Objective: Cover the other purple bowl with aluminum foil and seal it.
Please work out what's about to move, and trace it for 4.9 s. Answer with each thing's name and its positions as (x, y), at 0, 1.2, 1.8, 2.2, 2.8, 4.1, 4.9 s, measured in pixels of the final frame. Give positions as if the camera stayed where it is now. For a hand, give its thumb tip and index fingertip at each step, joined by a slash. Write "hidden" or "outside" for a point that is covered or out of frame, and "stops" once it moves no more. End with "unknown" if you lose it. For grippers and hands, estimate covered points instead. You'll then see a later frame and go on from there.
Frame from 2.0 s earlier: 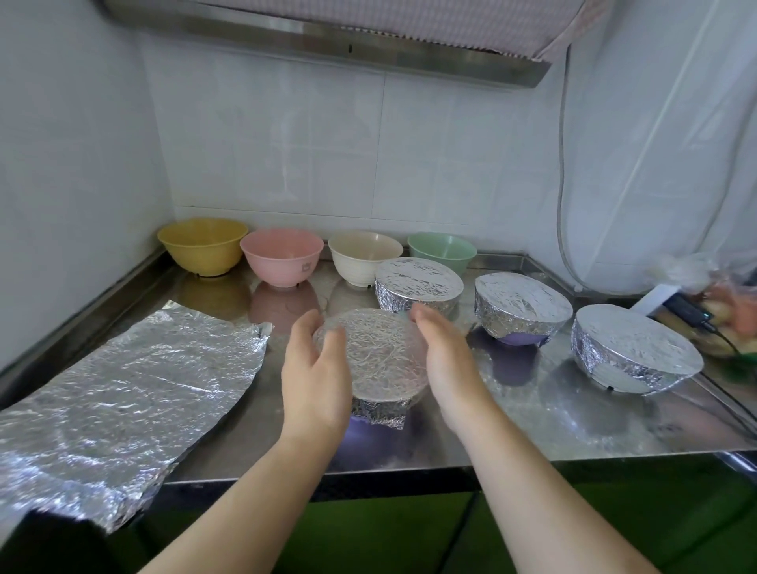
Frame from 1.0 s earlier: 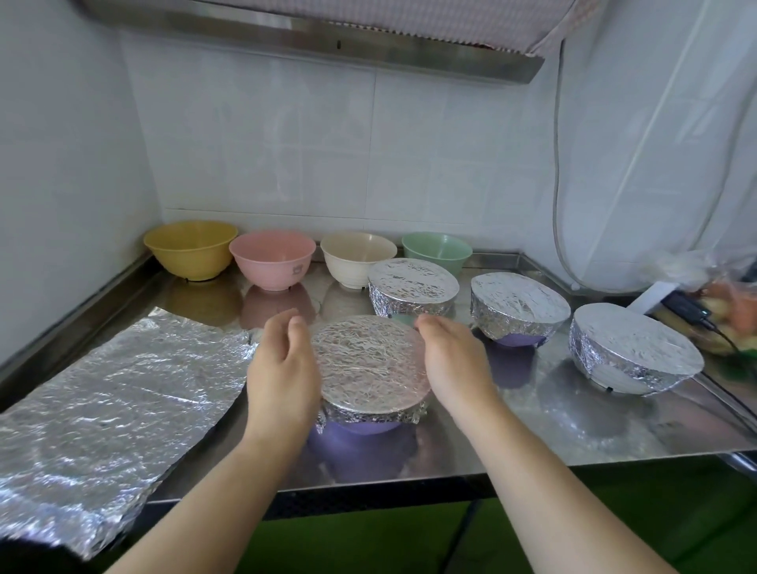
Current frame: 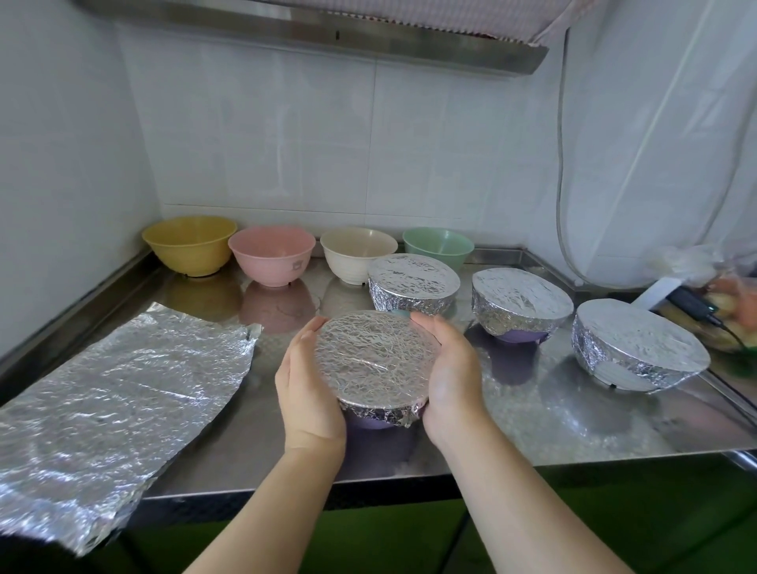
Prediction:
foil-covered purple bowl: (375, 369) (376, 372) (382, 372) (382, 372) (385, 375) (390, 376) (391, 371)
left hand: (312, 335)/(327, 312) (316, 352)/(338, 335) (336, 324)/(354, 316) (325, 325)/(348, 316) (324, 340)/(351, 335) (388, 400)/(339, 328) (413, 442)/(347, 332)
right hand: (426, 316)/(405, 311) (441, 345)/(435, 326) (441, 340)/(428, 327) (442, 341)/(427, 326) (453, 343)/(428, 330) (414, 393)/(446, 318) (392, 435)/(445, 330)

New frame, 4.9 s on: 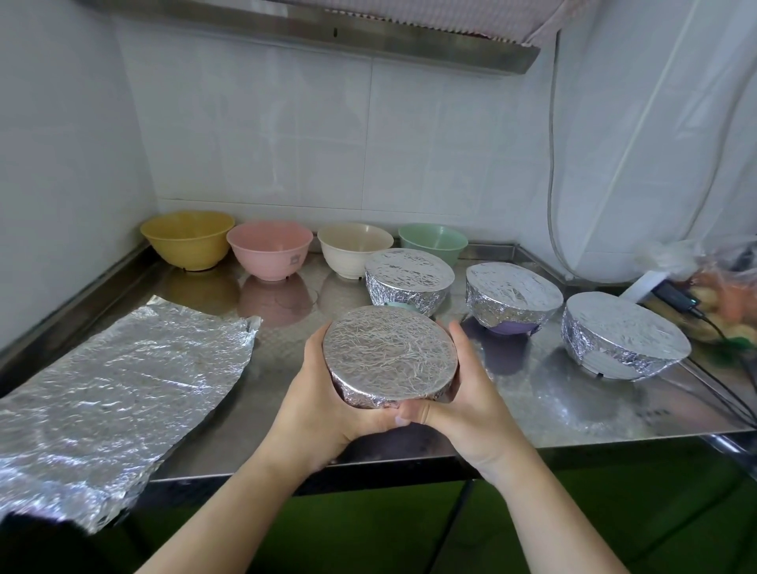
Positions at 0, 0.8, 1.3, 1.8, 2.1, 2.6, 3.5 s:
left hand: (411, 424)/(346, 322) (386, 420)/(333, 287) (399, 432)/(349, 292) (343, 292)/(340, 285) (357, 309)/(368, 302) (339, 315)/(361, 310) (332, 334)/(344, 340)
right hand: (390, 419)/(440, 320) (402, 423)/(449, 311) (394, 419)/(448, 304) (438, 309)/(437, 295) (430, 307)/(412, 306) (435, 309)/(412, 306) (461, 361)/(455, 356)

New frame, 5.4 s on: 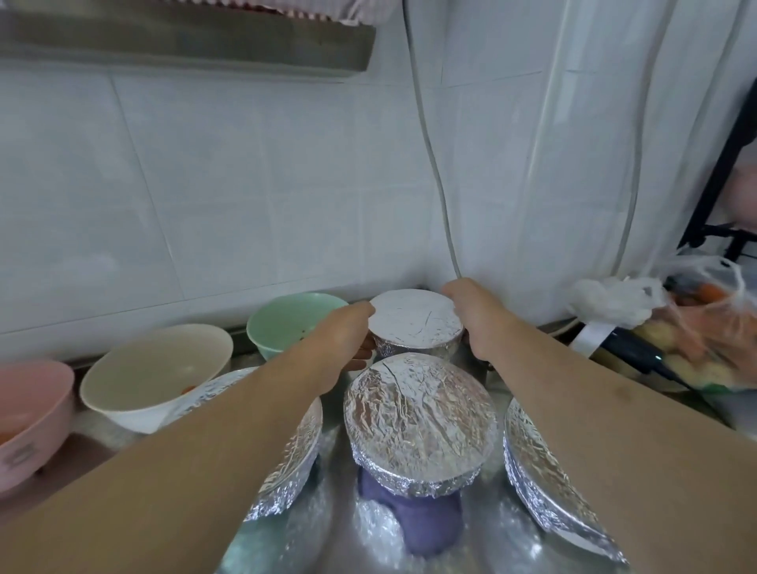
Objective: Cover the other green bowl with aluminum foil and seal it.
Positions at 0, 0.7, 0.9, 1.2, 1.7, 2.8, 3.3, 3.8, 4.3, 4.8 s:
green bowl with diced carrot: (293, 324) (293, 324) (300, 329) (301, 327) (205, 304) hidden outside hidden hidden hidden
left hand: (370, 310)/(377, 337) (254, 314)/(269, 324) (246, 336)/(254, 346) (236, 344)/(244, 346) (97, 312)/(119, 336) unknown
right hand: (453, 305)/(455, 308) (360, 313)/(358, 321) (344, 338)/(340, 347) (341, 343)/(341, 344) (213, 351)/(272, 338) outside outside outside outside unknown

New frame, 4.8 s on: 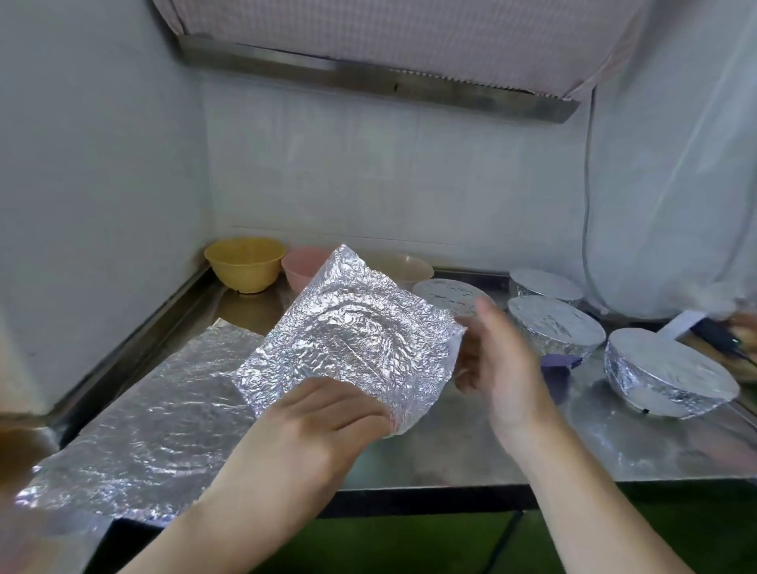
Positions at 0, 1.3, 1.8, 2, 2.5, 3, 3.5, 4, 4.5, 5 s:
square aluminum foil sheet: (351, 343) (334, 351) (381, 370) (377, 369) (385, 372) (369, 378) (363, 382) stops
left hand: (355, 434)/(385, 434) (267, 353)/(254, 355) (304, 374)/(304, 383) (303, 391)/(305, 395) (332, 338)/(338, 308) (363, 366)/(343, 317) (364, 365)/(342, 313) (370, 367)/(342, 314) (365, 366)/(338, 315) (361, 364)/(339, 317)
right hand: (460, 303)/(441, 336) (417, 348)/(419, 365) (441, 357)/(443, 365) (435, 366)/(434, 372) (447, 317)/(450, 297) (376, 356)/(392, 317) (367, 354)/(378, 312) (357, 340)/(359, 314) (362, 337)/(363, 317) (365, 359)/(379, 319)

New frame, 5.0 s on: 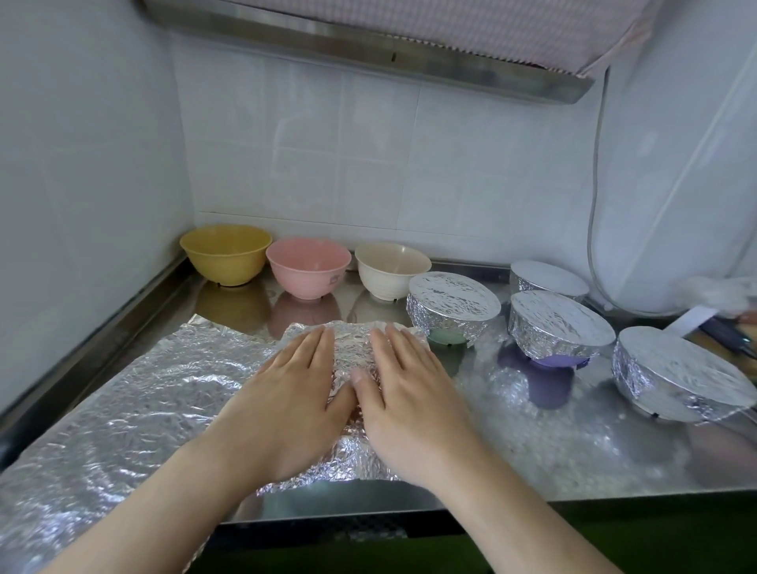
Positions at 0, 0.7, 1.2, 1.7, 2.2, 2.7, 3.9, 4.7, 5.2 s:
square aluminum foil sheet: (352, 400) (347, 399) (361, 402) (361, 406) (362, 412) (371, 408) (366, 410) (372, 405) (382, 405)
left hand: (354, 374)/(329, 318) (350, 381)/(333, 321) (353, 369)/(337, 313) (359, 368)/(320, 316) (329, 366)/(326, 353) (360, 370)/(328, 331) (372, 384)/(324, 316) (377, 391)/(335, 324) (385, 394)/(347, 323)
right hand: (358, 366)/(375, 319) (349, 368)/(359, 318) (367, 347)/(371, 338) (371, 351)/(372, 341) (342, 339)/(323, 334) (363, 341)/(368, 338) (379, 357)/(389, 343) (374, 337)/(368, 335) (409, 347)/(405, 360)

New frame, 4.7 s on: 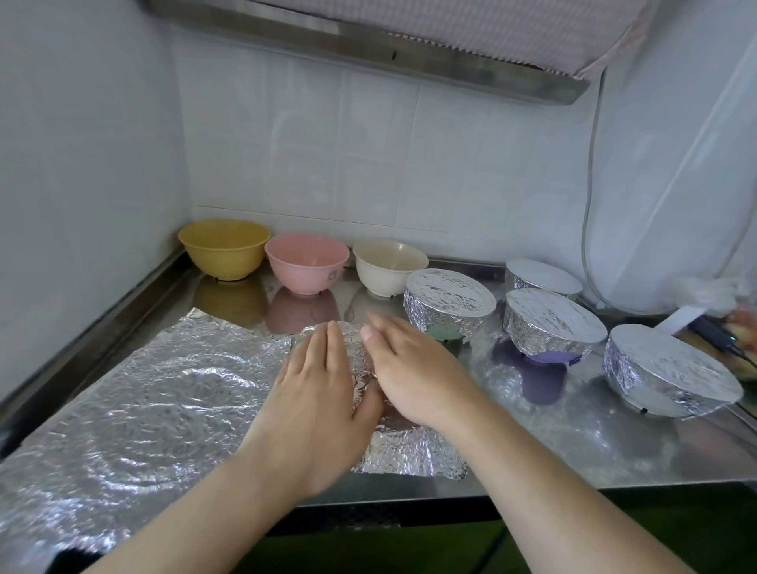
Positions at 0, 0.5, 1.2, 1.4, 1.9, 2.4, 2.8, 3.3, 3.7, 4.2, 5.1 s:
square aluminum foil sheet: (370, 396) (380, 397) (376, 399) (377, 401) (378, 401) (383, 405) (384, 392) (380, 391) (377, 394) (382, 391) (387, 384)
left hand: (376, 383)/(334, 317) (383, 385)/(346, 317) (411, 417)/(348, 316) (414, 427)/(348, 315) (419, 409)/(357, 318) (410, 396)/(374, 321) (377, 365)/(347, 317) (369, 361)/(335, 318) (379, 371)/(339, 317) (380, 377)/(342, 326) (400, 463)/(342, 309)
right hand: (372, 330)/(366, 329) (407, 341)/(402, 354) (388, 337)/(385, 334) (372, 331)/(373, 320) (397, 330)/(386, 328) (385, 322)/(373, 328) (394, 314)/(393, 340) (392, 320)/(394, 352) (377, 329)/(368, 327) (387, 382)/(398, 320) (399, 456)/(421, 327)

